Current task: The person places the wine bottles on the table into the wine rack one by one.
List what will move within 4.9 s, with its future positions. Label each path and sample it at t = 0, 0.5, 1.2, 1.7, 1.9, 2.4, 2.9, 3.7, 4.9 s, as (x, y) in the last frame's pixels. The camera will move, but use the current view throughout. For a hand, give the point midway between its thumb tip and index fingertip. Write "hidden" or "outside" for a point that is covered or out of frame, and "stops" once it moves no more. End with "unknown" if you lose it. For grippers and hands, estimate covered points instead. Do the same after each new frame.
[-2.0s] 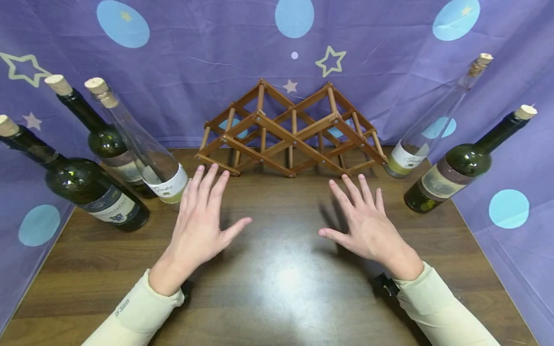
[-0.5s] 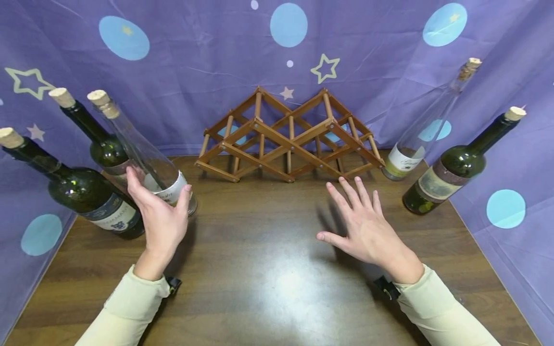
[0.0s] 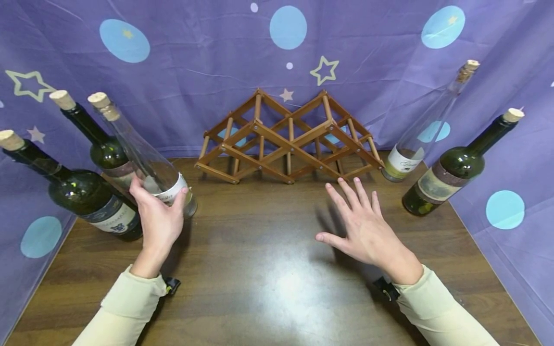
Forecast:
clear glass wine bottle with white and yellow label: (155, 170) (161, 170) (188, 172) (212, 176) (221, 180) (236, 189) (251, 201) (275, 210) (295, 207)
left hand: (157, 181) (162, 182) (183, 182) (199, 187) (204, 188) (216, 194) (231, 200) (255, 206) (265, 206)

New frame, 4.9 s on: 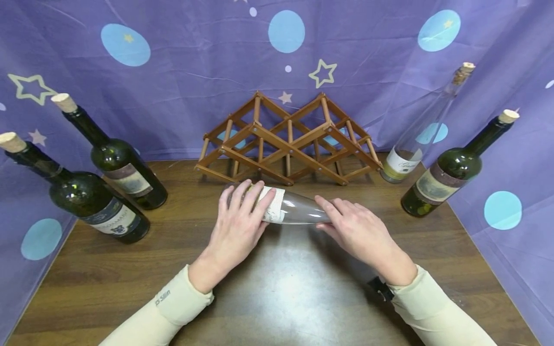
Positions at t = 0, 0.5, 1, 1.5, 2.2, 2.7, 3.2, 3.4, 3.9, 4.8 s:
clear glass wine bottle with white and yellow label: (294, 208) (304, 208) (329, 207) (357, 205) (390, 206) (391, 203) (379, 201) (373, 199) (359, 190) (349, 176)
left hand: (264, 207) (250, 195) (217, 168) (203, 157) stops
right hand: (310, 212) (326, 214) (349, 216) (374, 217) (405, 226) (409, 225) (394, 222) (385, 220) (365, 205) (351, 189)

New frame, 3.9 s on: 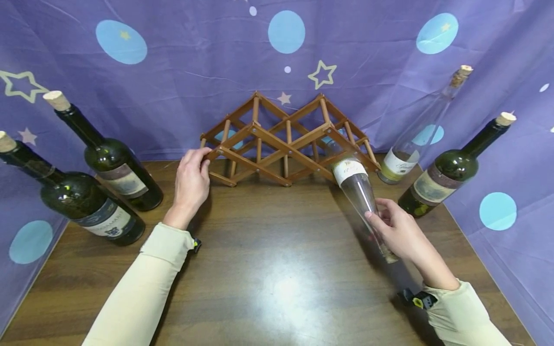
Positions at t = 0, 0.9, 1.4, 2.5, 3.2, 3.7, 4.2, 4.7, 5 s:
clear glass wine bottle with white and yellow label: (358, 191) (345, 177) (346, 174) stops
right hand: (364, 206) (350, 190) (348, 186) (375, 176) (433, 166) (455, 166) (446, 169) stops

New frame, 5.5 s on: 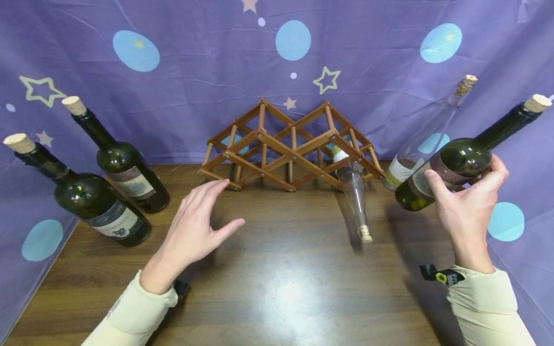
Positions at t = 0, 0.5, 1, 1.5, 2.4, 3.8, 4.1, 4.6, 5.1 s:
dark green wine bottle with picture label: (452, 166) (445, 157) (428, 156) (395, 161) (339, 185) (318, 195) (307, 190) (293, 187) (293, 197)
left hand: (230, 202) (234, 197) (245, 194) (256, 195) (287, 205) (287, 208) (279, 205) (265, 201) (261, 208)
right hand: (451, 162) (443, 153) (425, 151) (390, 159) (338, 180) (316, 193) (323, 196) (347, 193) (345, 196)

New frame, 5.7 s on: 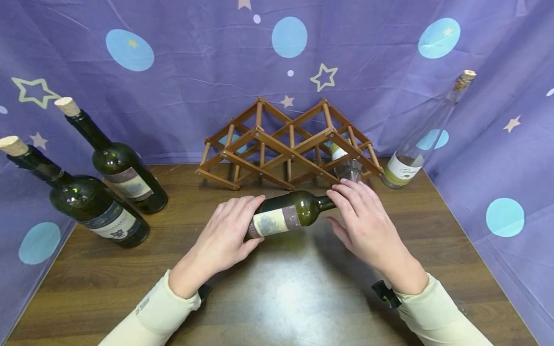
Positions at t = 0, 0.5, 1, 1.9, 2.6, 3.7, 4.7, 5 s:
dark green wine bottle with picture label: (292, 211) (294, 223) (295, 231) (303, 226) (321, 215) (360, 204) (370, 194) (368, 192)
left hand: (257, 218) (259, 226) (260, 232) (257, 227) (239, 210) (205, 170) (208, 161) (206, 159)
right hand: (324, 205) (318, 215) (318, 227) (325, 225) (344, 219) (379, 222) (388, 219) (386, 219)

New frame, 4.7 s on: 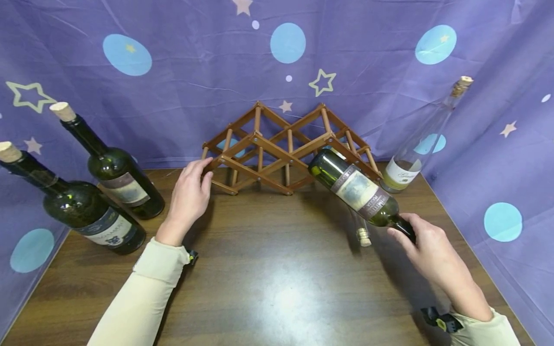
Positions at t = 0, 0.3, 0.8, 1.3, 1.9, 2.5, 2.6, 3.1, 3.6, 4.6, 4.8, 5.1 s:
dark green wine bottle with picture label: (369, 198) (367, 197) (357, 197) (343, 193) (328, 186) (328, 177) (328, 175) (326, 167) (325, 162) stops
right hand: (387, 223) (385, 224) (381, 232) (362, 236) (336, 227) (330, 215) (330, 213) (327, 202) (326, 196) (331, 189) (339, 188) (352, 184)

